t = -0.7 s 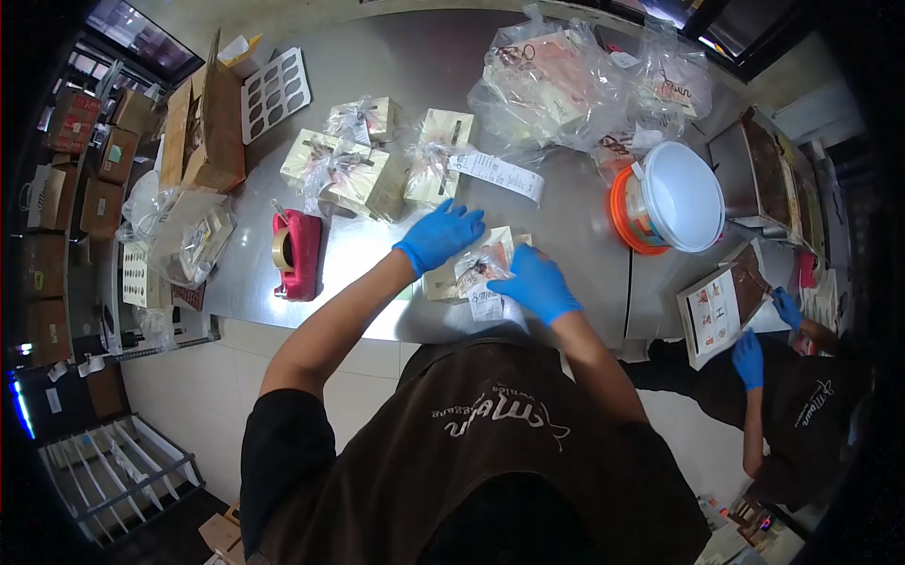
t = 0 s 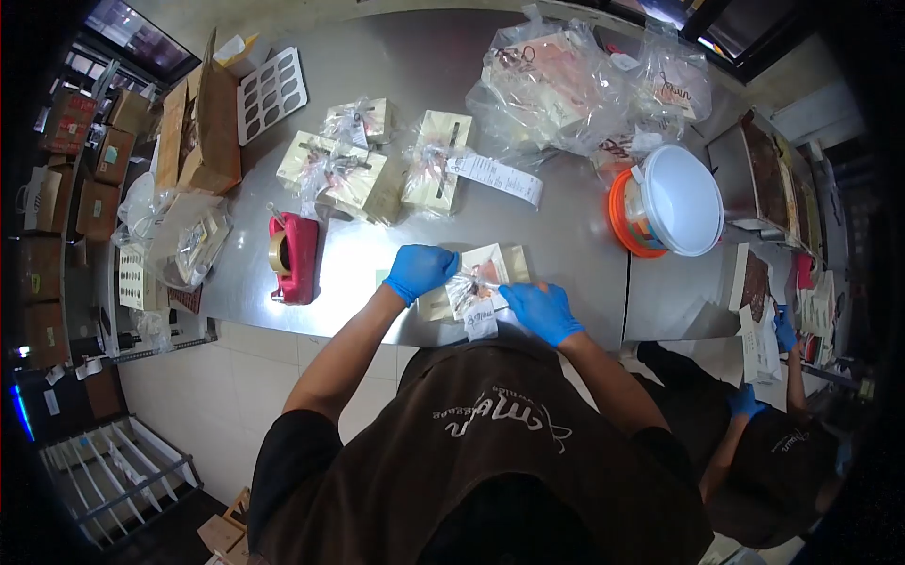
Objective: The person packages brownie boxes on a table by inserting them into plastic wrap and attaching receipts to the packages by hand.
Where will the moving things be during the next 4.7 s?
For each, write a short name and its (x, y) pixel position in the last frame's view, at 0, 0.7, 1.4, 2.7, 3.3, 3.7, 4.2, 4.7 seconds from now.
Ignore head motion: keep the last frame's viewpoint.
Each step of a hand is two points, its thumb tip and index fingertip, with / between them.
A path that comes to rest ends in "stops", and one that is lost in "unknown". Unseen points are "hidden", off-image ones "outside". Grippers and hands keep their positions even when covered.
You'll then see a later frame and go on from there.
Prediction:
small cream brownie boxes in tied plastic wrap with receipt: (475, 282) (476, 287) (477, 289) (389, 244) (377, 245) stops
large printed brownie box in clear plastic bag with receipt: (546, 82) (546, 82) (546, 82) (546, 82) (530, 78) (542, 74) (554, 103) (543, 276)
left hand: (459, 261)/(444, 271) (479, 265)/(473, 257) (478, 263)/(479, 244) (379, 268)/(388, 248) (541, 256)/(552, 222) (588, 173)/(596, 141) (461, 61)/(487, 51) (468, 230)/(487, 220)
right hand: (509, 295)/(513, 297) (485, 269)/(477, 270) (490, 269)/(495, 264) (540, 96)/(531, 53) (550, 2)/outside outside/(569, 3) outside (731, 172)/(720, 150)

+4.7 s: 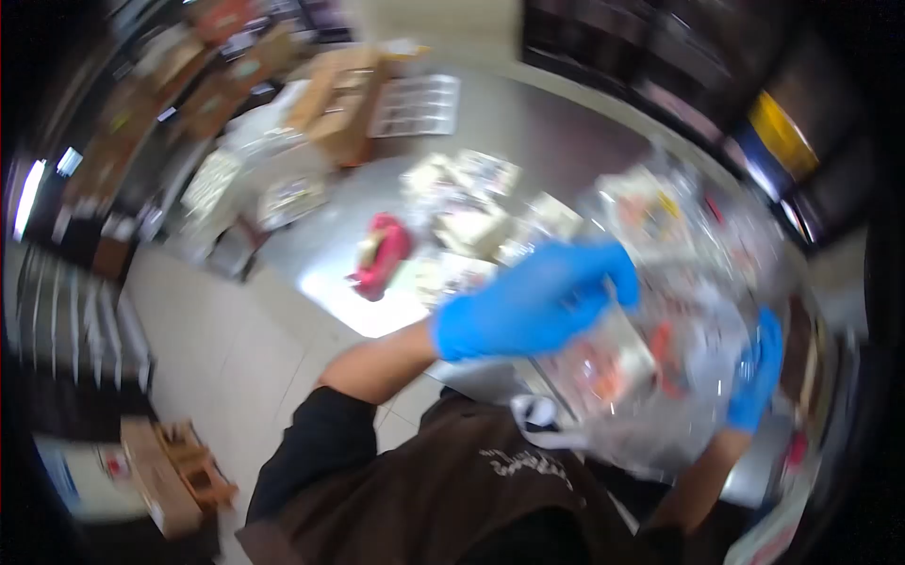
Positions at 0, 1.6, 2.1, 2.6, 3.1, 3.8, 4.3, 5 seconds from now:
large printed brownie box in clear plastic bag with receipt: (601, 364) (540, 426) (560, 397) (580, 354) (580, 355) (583, 350) (586, 342) (598, 367)
left hand: (605, 299)/(622, 297) (515, 330)/(524, 309) (568, 307)/(572, 278) (511, 431)/(508, 410) (551, 466)/(549, 445) (593, 444)/(585, 428) (603, 382)/(607, 386) (608, 400)/(615, 402)
right hand: (765, 333)/(763, 314) (720, 456)/(714, 438) (750, 364)/(752, 355) (569, 436)/(574, 419) (560, 447)/(560, 429) (569, 444)/(570, 437) (549, 462)/(548, 447) (565, 468)/(590, 448)

